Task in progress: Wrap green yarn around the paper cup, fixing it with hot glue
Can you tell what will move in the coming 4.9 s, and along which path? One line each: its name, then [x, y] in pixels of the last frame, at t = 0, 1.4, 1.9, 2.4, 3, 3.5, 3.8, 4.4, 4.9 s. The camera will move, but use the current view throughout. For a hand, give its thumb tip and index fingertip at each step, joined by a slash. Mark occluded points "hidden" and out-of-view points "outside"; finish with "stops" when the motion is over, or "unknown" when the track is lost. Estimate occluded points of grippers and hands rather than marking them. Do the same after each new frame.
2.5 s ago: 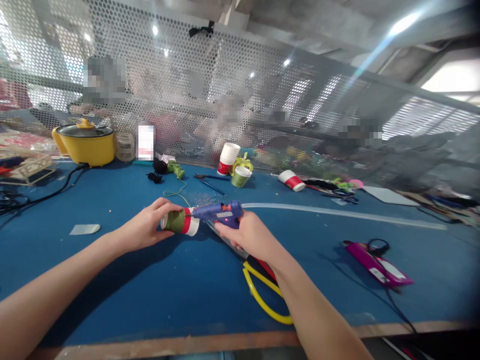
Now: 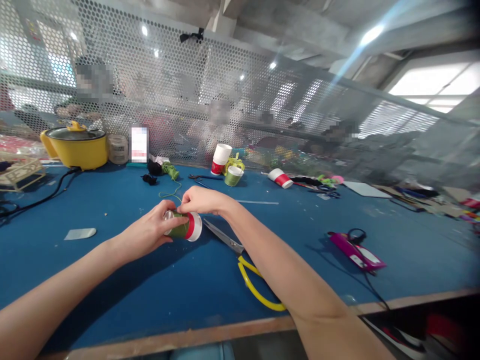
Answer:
left hand: [167, 235]/[188, 221] [168, 233]/[187, 218] [169, 234]/[188, 217] [177, 237]/[182, 212] [178, 239]/[186, 214] [181, 237]/[186, 212] [180, 236]/[185, 214] [180, 238]/[184, 214] [179, 238]/[187, 217]
right hand: [180, 211]/[189, 214] [184, 207]/[186, 205] [185, 206]/[185, 201] [193, 198]/[194, 195] [188, 203]/[190, 200] [189, 204]/[190, 201] stops

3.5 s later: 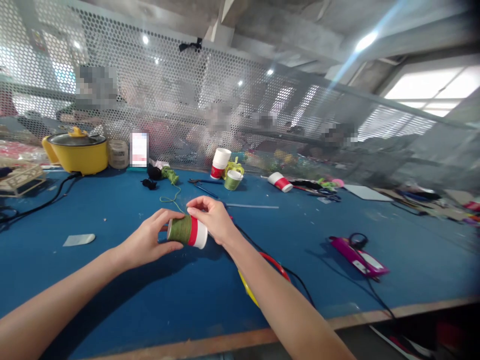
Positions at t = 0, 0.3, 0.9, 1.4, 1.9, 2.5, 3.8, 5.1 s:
yarn-wrapped red and white paper cup: [187, 231] [187, 231] [187, 231] [188, 234] [189, 241] [184, 237] [180, 228] [178, 226]
blue hot glue gun: hidden hidden [224, 206] [224, 206] [224, 206] [217, 208] [217, 212] [216, 216]
left hand: [180, 242]/[185, 217] [179, 242]/[184, 219] [179, 243]/[184, 219] [178, 244]/[187, 222] [176, 252]/[191, 226] [170, 246]/[185, 223] [172, 235]/[181, 218] [173, 234]/[178, 216]
right hand: [188, 209]/[189, 206] [187, 210]/[188, 207] [188, 211]/[188, 208] [185, 212]/[186, 208] [173, 211]/[172, 205] [222, 219]/[224, 217] [212, 224]/[218, 232] [212, 228]/[221, 237]

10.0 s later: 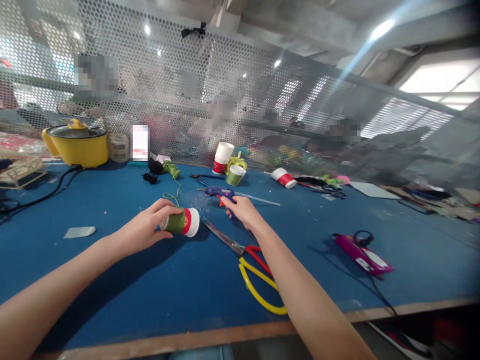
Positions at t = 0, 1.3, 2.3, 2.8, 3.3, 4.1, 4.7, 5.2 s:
yarn-wrapped red and white paper cup: [181, 222] [190, 232] [193, 240] [195, 237] [196, 234] [197, 231] [195, 225] [188, 222]
green yarn strand: [175, 196] [181, 197] [185, 202] [184, 201] [183, 201] [181, 198] stops
left hand: [169, 230]/[181, 212] [173, 237]/[192, 222] [185, 253]/[189, 226] [185, 251]/[192, 222] [180, 243]/[192, 221] [180, 239]/[194, 224] [171, 228]/[193, 225] [185, 232]/[182, 213]
right hand: [223, 198]/[224, 207] [186, 203]/[192, 205] [194, 189]/[199, 195] [192, 197]/[197, 203] [190, 202]/[196, 207] [190, 206]/[196, 211] [189, 200]/[197, 206] [187, 199]/[193, 206]

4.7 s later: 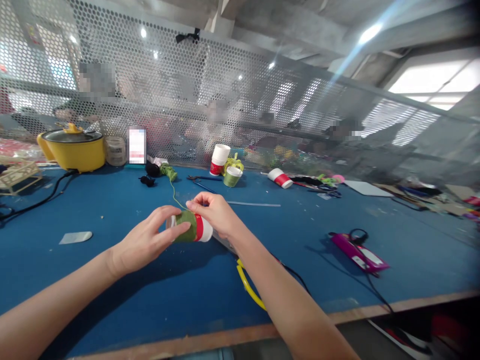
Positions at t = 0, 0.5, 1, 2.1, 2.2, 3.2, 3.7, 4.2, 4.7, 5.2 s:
yarn-wrapped red and white paper cup: [191, 227] [185, 224] [185, 227] [191, 245] [192, 247] [180, 226] [178, 224] stops
blue hot glue gun: hidden hidden hidden [222, 204] [222, 204] [216, 199] [214, 201] [212, 204] stops
left hand: [168, 230]/[190, 227] [181, 235]/[179, 215] [180, 239]/[179, 216] [178, 254]/[195, 225] [178, 256]/[194, 227] [169, 234]/[179, 216] [169, 234]/[174, 213] [170, 233]/[174, 212] stops
right hand: [185, 202]/[194, 208] [183, 202]/[190, 208] [184, 204]/[190, 210] [177, 207]/[183, 210] [175, 208]/[180, 211] [222, 211]/[219, 211] [209, 215]/[210, 217] [210, 219]/[214, 223] [210, 220]/[217, 224] [210, 222]/[216, 227]

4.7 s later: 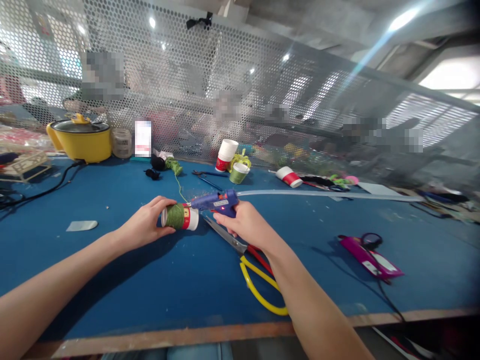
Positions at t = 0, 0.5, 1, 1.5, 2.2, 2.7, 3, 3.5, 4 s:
right hand: [215, 216]/[221, 220] [215, 217]/[221, 223] [215, 220]/[222, 225] [216, 215]/[223, 222] [216, 215]/[221, 221] [216, 219]/[218, 223] [215, 220]/[217, 222] [215, 208]/[218, 214] [216, 197]/[222, 207]

